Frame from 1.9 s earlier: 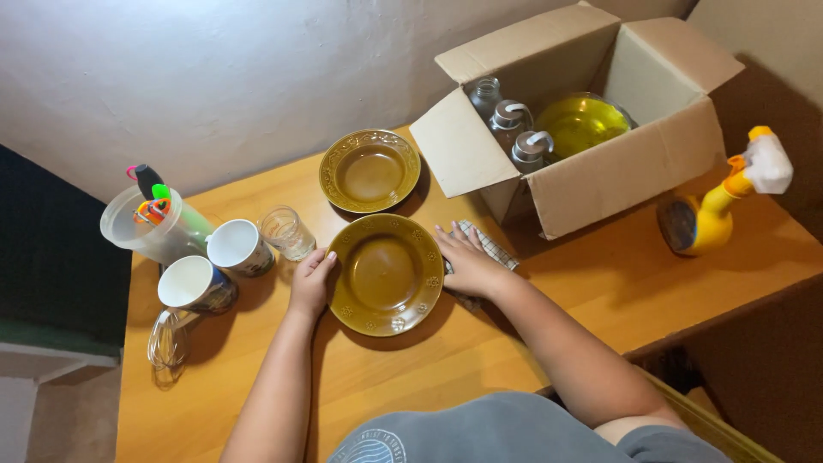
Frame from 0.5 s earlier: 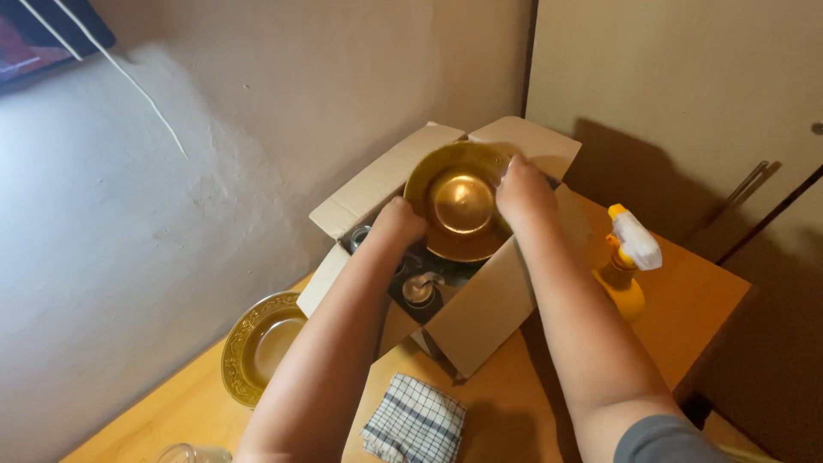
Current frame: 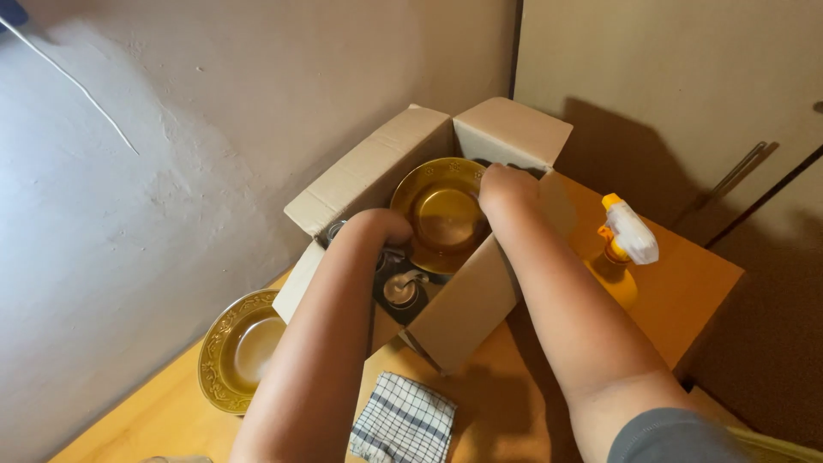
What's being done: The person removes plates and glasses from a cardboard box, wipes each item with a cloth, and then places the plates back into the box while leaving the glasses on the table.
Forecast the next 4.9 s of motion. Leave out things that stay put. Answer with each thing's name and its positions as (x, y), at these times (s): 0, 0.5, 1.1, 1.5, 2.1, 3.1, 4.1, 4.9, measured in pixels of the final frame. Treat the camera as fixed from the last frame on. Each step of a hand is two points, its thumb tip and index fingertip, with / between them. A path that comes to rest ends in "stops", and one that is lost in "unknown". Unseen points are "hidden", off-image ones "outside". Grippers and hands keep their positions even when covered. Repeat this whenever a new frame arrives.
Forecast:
amber ceramic plate: (446, 215) (444, 217) (443, 224) (447, 229) (444, 229) (446, 231) (455, 237) (455, 237)
amber deep plate with embossed rim: (251, 350) (251, 350) (251, 350) (251, 350) (251, 350) (251, 350) (251, 350) (300, 407)
left hand: (393, 241)/(389, 253) (394, 246)/(389, 257) (391, 234)/(386, 244) (390, 233)/(387, 242) (402, 220)/(404, 215) outside outside outside
right hand: (497, 188)/(501, 181) (489, 187)/(495, 189) (479, 191)/(495, 192) (476, 191)/(499, 193) (484, 195)/(503, 189) (473, 202)/(477, 199) (427, 256)/(419, 249) outside/(319, 442)

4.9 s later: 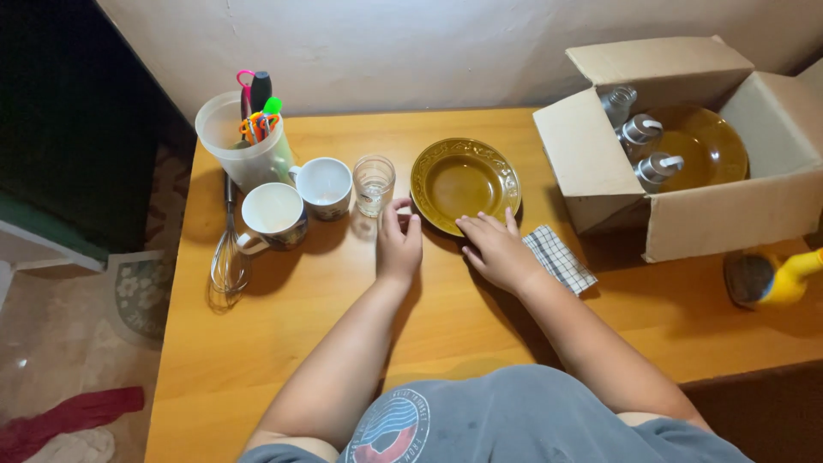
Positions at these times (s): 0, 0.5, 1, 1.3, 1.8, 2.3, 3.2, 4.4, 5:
amber deep plate with embossed rim: (465, 188) (465, 234) (457, 256) (452, 262) (454, 263) (463, 268) (463, 264) (482, 261) (473, 273)
checkered cloth: (557, 262) (557, 268) (582, 238) (490, 226) (420, 296) (512, 263) (423, 303) (437, 261) (504, 239)
left hand: (413, 218)/(409, 202) (423, 228)/(412, 195) (413, 228)/(417, 206) (411, 224)/(414, 208) (412, 227)/(419, 212) (426, 238)/(433, 213) (426, 241)/(432, 216) (389, 207)/(444, 215) (422, 220)/(446, 218)
right hand: (465, 251)/(460, 223) (542, 303)/(556, 263) (567, 269)/(574, 276) (480, 260)/(471, 223) (445, 330)/(406, 308) (511, 303)/(497, 262) (433, 339)/(413, 318) (443, 303)/(409, 272) (507, 273)/(487, 238)

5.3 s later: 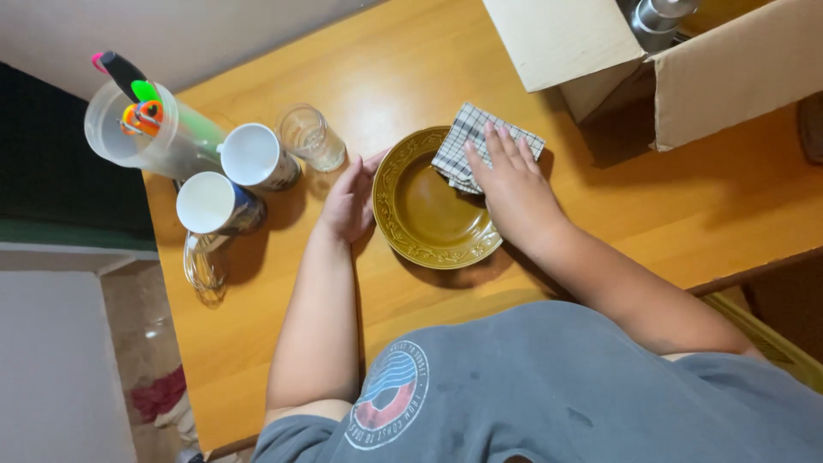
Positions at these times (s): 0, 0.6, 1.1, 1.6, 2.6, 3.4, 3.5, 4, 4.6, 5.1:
amber deep plate with embossed rim: (440, 198) (451, 202) (431, 207) (438, 199) (431, 221) (441, 212) (449, 208) stops
checkered cloth: (484, 148) (374, 235) (446, 227) (456, 179) (439, 261) (460, 168) (441, 173) (395, 240) (513, 217) (467, 215)
left hand: (362, 154)/(398, 145) (332, 159)/(400, 152) (373, 185)/(381, 156) (381, 175)/(391, 145) (391, 199)/(392, 162) (385, 167)/(398, 147) (372, 155)/(403, 148) (385, 181)/(395, 158) (391, 189)/(395, 166) (399, 241)/(399, 219)
right hand: (495, 186)/(469, 145) (417, 267)/(354, 246) (486, 248)/(428, 231) (467, 209)/(438, 180) (463, 267)/(434, 260) (469, 208)/(433, 173) (451, 213)/(411, 177) (435, 261)/(373, 253) (535, 251)/(493, 223) (485, 246)/(443, 218)

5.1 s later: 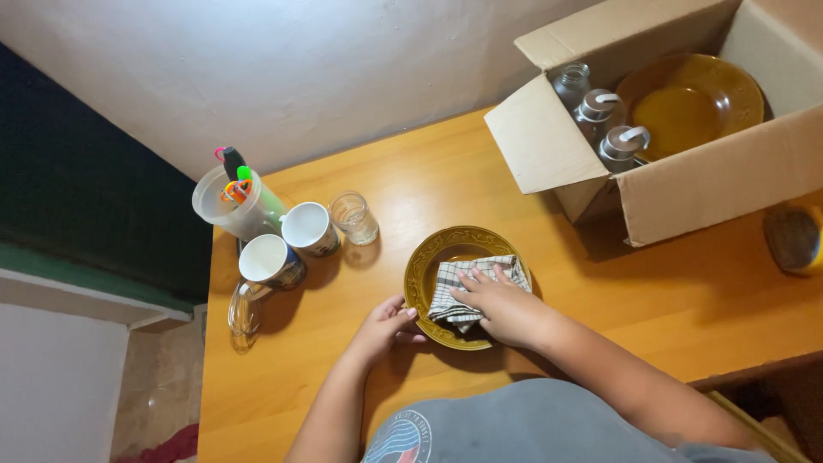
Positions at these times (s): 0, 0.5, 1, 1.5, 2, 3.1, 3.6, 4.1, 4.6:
amber deep plate with embossed rim: (465, 287) (470, 280) (462, 286) (461, 283) (480, 275) (475, 279) (477, 270) (465, 286) (465, 292)
checkered cloth: (475, 291) (429, 317) (505, 294) (482, 274) (424, 297) (499, 275) (429, 288) (435, 243) (509, 256)
left hand: (414, 311)/(417, 291) (405, 291)/(418, 287) (412, 307)/(412, 291) (412, 304)/(416, 291) (410, 309)/(418, 300) (421, 305)/(419, 286) (420, 321)/(417, 282) (418, 309)/(412, 278) (410, 306)/(406, 276)
right hand: (489, 320)/(453, 292) (467, 339)/(413, 321) (542, 316)/(499, 293) (499, 303)/(469, 274) (454, 325)/(405, 294) (522, 296)/(484, 276) (461, 313)/(411, 283) (457, 264)/(417, 239) (523, 281)/(490, 253)

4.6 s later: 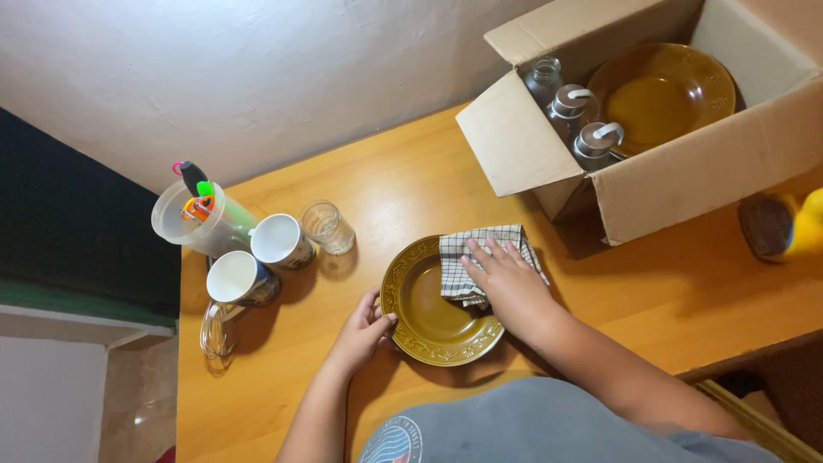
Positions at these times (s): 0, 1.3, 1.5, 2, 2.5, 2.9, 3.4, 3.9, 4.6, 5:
amber deep plate with embossed rim: (444, 300) (457, 286) (453, 292) (453, 291) (462, 290) (450, 280) (444, 281) (440, 291) stops
checkered cloth: (484, 264) (435, 314) (455, 311) (487, 280) (445, 289) (425, 328) (497, 279) (447, 250) (420, 270) (447, 316)
left hand: (388, 318)/(384, 287) (405, 310)/(403, 285) (402, 310)/(401, 284) (401, 308)/(401, 283) (390, 295)/(405, 281) (384, 295)/(399, 286) (392, 297)/(383, 270) (388, 278)/(392, 267) (375, 278)/(398, 268) (388, 277)/(391, 266)
right hand: (499, 288)/(464, 261) (468, 338)/(416, 329) (485, 330)/(434, 324) (504, 308)/(468, 288) (467, 313)/(420, 295) (457, 341)/(412, 343) (541, 297)/(485, 286) (463, 285)/(430, 259) (434, 307)/(395, 276) (489, 336)/(439, 331)

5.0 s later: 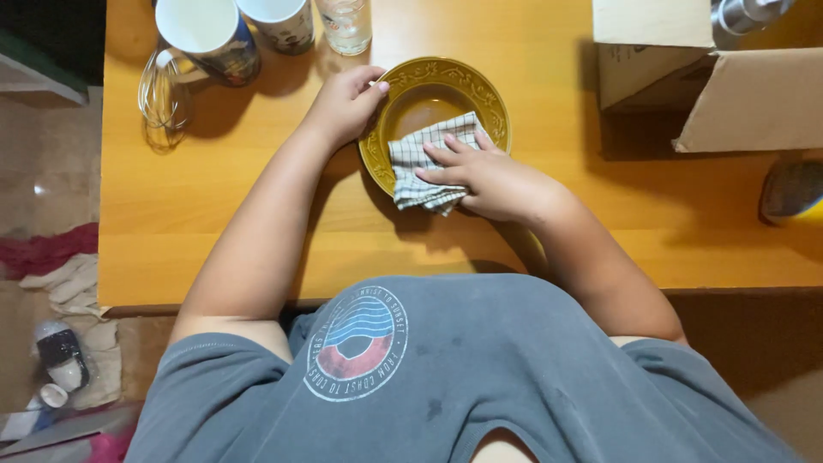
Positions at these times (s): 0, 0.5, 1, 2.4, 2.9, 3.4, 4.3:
amber deep plate with embossed rim: (433, 129) (432, 119) (454, 103) (422, 46) (483, 61) (578, 43) (759, 4)
checkered cloth: (435, 162) (451, 109) (396, 99) (565, 228) stops
open cardboard box: (718, 71) (718, 71) (718, 71) outside outside (746, 48) (651, 70)
left hand: (382, 89)/(387, 78) (386, 80)/(388, 66) (378, 45)/(400, 52) (346, 40)/(347, 32) (396, 37)/(400, 27) outside outside
right hand: (476, 197)/(422, 173) (492, 121)/(454, 93) (421, 123)/(381, 89) outside (788, 10)/(763, 40) (671, 108)/(674, 132) outside

